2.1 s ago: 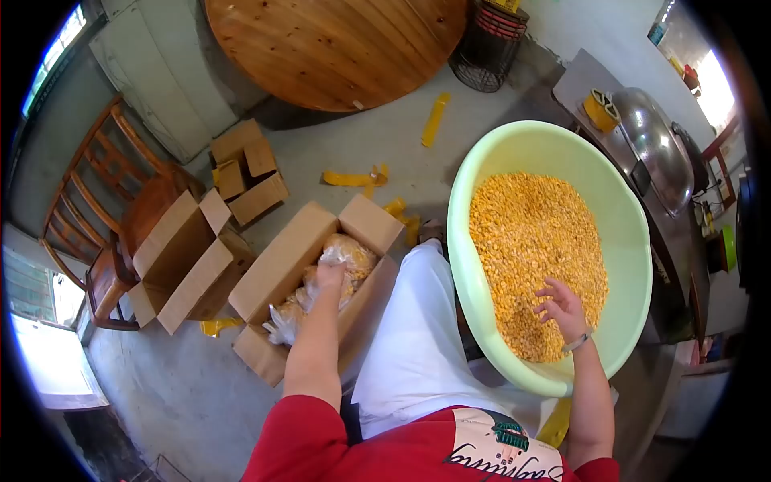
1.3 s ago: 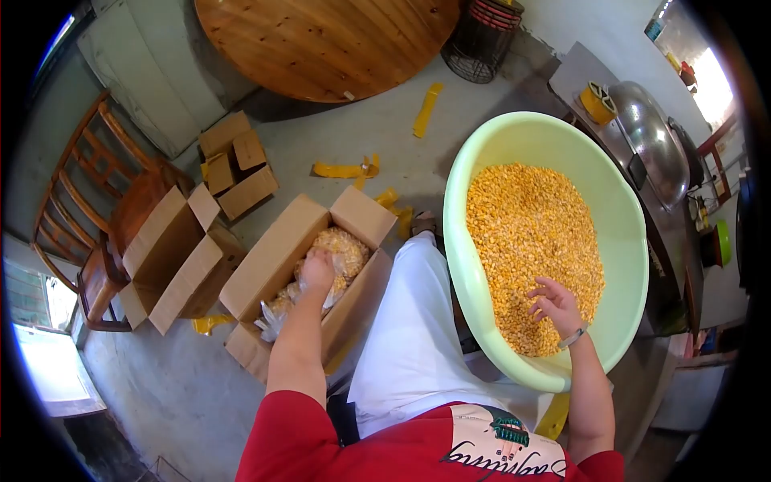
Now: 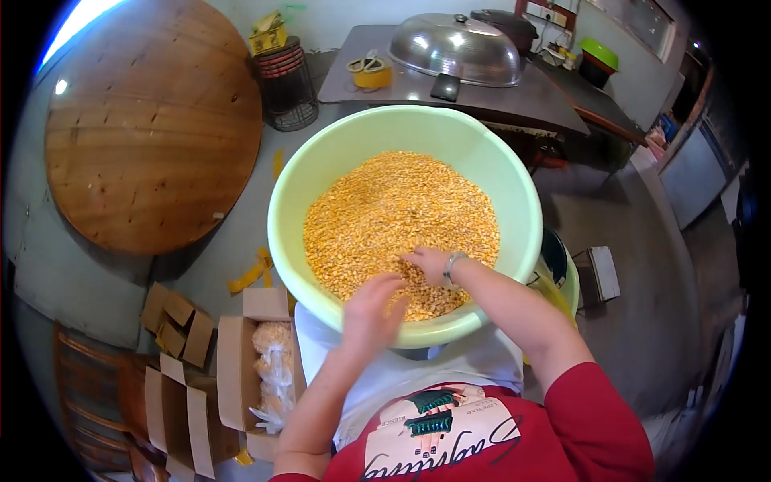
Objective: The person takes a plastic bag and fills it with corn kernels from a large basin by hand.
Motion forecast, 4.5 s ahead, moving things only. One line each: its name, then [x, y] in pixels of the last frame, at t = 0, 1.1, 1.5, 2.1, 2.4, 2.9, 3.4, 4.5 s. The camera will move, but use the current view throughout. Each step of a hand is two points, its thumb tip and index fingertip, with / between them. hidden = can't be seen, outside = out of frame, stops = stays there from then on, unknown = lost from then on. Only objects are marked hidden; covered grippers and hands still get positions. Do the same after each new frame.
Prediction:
clear plastic bag: hidden [527, 314] [527, 313] [539, 312] [546, 316] [592, 261] [393, 215] [408, 221]
left hand: [402, 299]/[401, 284] [447, 310]/[440, 298] [446, 309]/[439, 298] [445, 313]/[439, 301] [446, 314]/[440, 301] [469, 318]/[465, 295] [384, 213]/[389, 207] [369, 216]/[370, 215]
right hand: [425, 273]/[402, 257] [535, 327]/[531, 319] [527, 317]/[528, 309] [561, 307]/[560, 306] [575, 303]/[573, 303] [619, 240]/[613, 238] [423, 197]/[417, 198] [435, 192]/[430, 190]

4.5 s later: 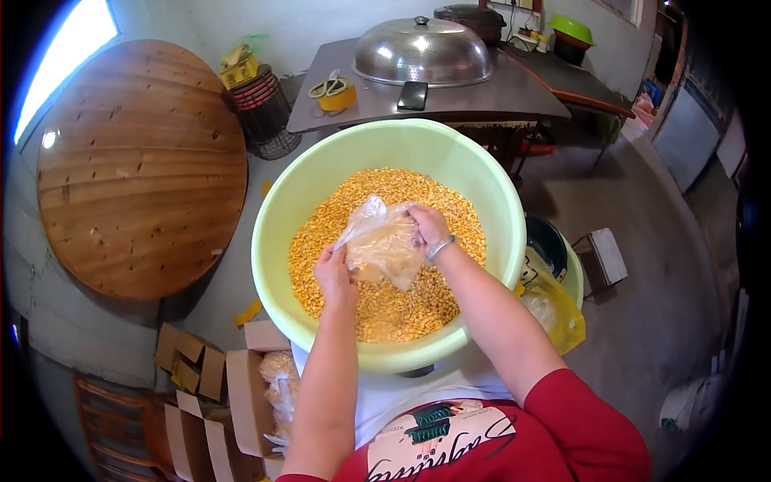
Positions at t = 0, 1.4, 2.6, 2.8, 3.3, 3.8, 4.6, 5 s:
clear plastic bag: [382, 245] [366, 279] [382, 285] [385, 291] [370, 278] [380, 266] [375, 296] [380, 302]
left hand: [341, 245]/[343, 244] [343, 256]/[349, 256] [355, 257]/[349, 250] [379, 274]/[367, 264] [359, 254]/[355, 260] [344, 275]/[340, 275] [358, 283]/[341, 277] [343, 297]/[335, 286]
right hand: [406, 210]/[402, 209] [364, 272]/[365, 273] [380, 247]/[383, 244] [376, 247]/[378, 247] [370, 265]/[366, 240] [417, 224]/[417, 221] [385, 295]/[373, 283] [377, 271]/[368, 270]

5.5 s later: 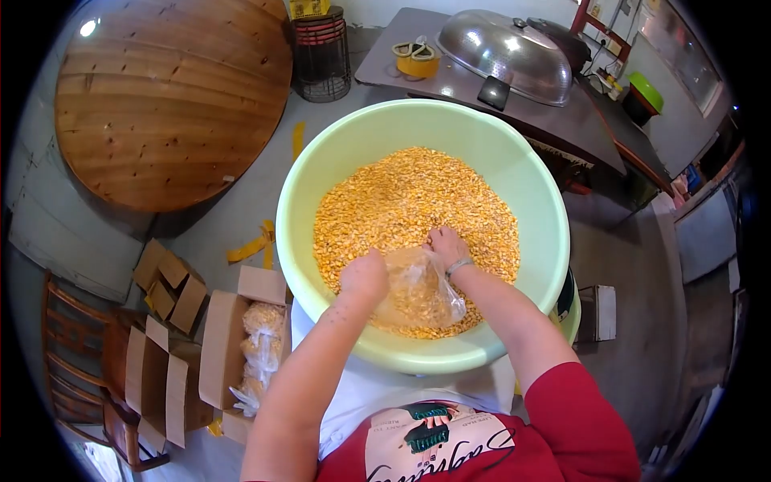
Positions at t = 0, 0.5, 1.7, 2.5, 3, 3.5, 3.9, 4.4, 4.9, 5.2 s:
clear plastic bag: [416, 289] [419, 292] [412, 295] [416, 286] [418, 286] [409, 293] [396, 295] [418, 284] stops
left hand: [386, 274]/[373, 264] [384, 277]/[377, 277] [383, 287]/[379, 280] [382, 276]/[376, 277] [389, 278]/[377, 278] [374, 277]/[374, 276] [368, 280]/[366, 276] [375, 281]/[368, 277] [377, 284]/[367, 277] [371, 283]/[364, 275]
right hand: [424, 246]/[433, 237] [438, 241]/[445, 251] [400, 271]/[392, 272] [440, 255]/[438, 251] [443, 250]/[446, 260] [394, 271]/[396, 277] [401, 275]/[394, 276] [452, 262]/[456, 259] [441, 277]/[448, 272] [452, 245]/[457, 251]

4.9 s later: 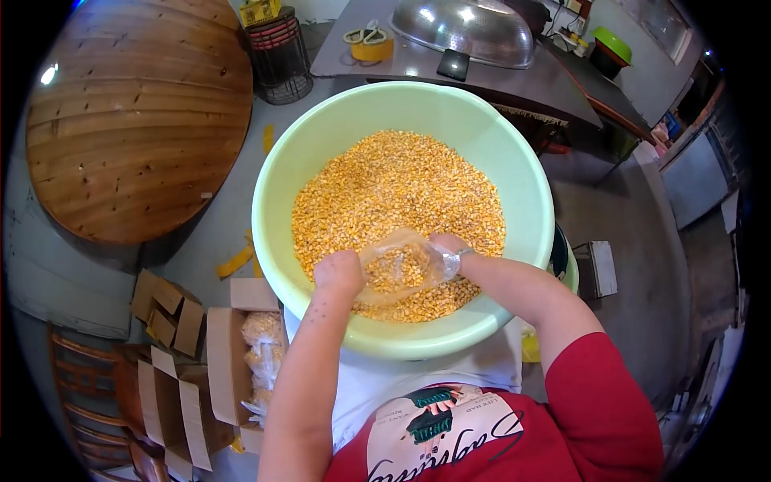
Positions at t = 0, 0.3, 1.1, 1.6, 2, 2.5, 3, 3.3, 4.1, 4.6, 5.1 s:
clear plastic bag: [401, 268] [401, 268] [391, 284] [399, 268] [396, 268] [395, 269] [388, 279] [387, 279] [396, 268] [395, 269] [388, 279]
right hand: [426, 257]/[434, 250] [432, 223]/[439, 228] [362, 274]/[358, 276] [437, 228]/[438, 224] [423, 248]/[430, 243] [431, 237]/[433, 240] [386, 253]/[390, 258] [393, 251]/[393, 254] [419, 262]/[424, 254] [422, 232]/[426, 235] [373, 251]/[383, 256]

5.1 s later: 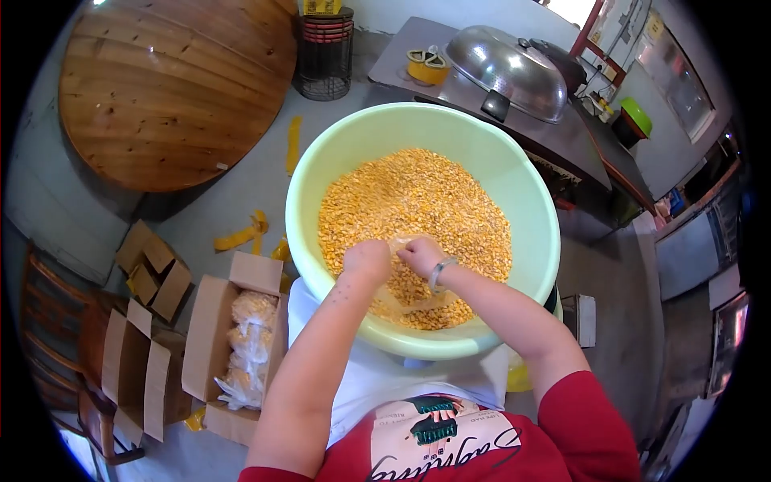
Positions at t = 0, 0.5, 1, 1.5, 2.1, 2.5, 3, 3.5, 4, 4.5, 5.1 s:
right hand: [398, 253]/[405, 260] [419, 251]/[411, 255] [443, 262]/[445, 259] [432, 267]/[435, 270] [403, 254]/[411, 266] [384, 259]/[384, 260] [457, 241]/[454, 240] [436, 272]/[439, 268] [445, 256]/[445, 266] [419, 237]/[425, 249] [410, 257]/[410, 262]

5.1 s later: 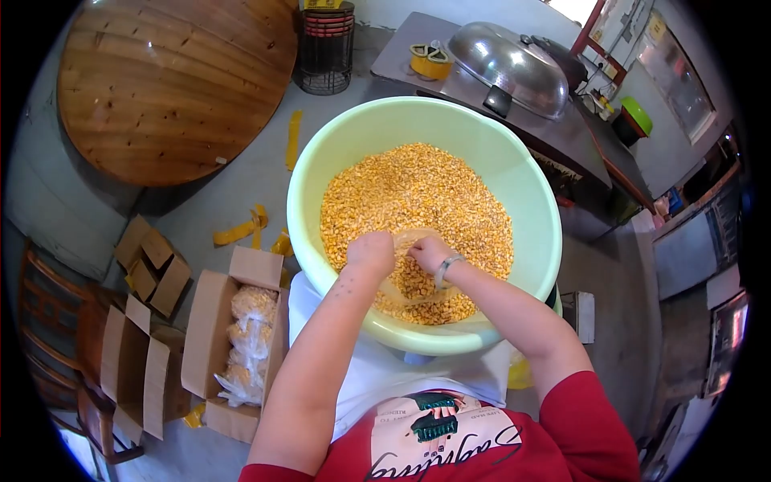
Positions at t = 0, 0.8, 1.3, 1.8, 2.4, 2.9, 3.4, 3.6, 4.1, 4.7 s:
clear plastic bag: [413, 271] [418, 268] [421, 267] [421, 267] [415, 272] [420, 268] [425, 270] [431, 272] [437, 284] [444, 307]
right hand: [413, 252]/[413, 257] [436, 271]/[437, 262] [437, 260]/[440, 264] [440, 227]/[439, 237] [410, 259]/[409, 261] [456, 268]/[462, 254] [481, 252]/[477, 253] [496, 251]/[489, 245] [465, 252]/[456, 231] [440, 278]/[433, 276]

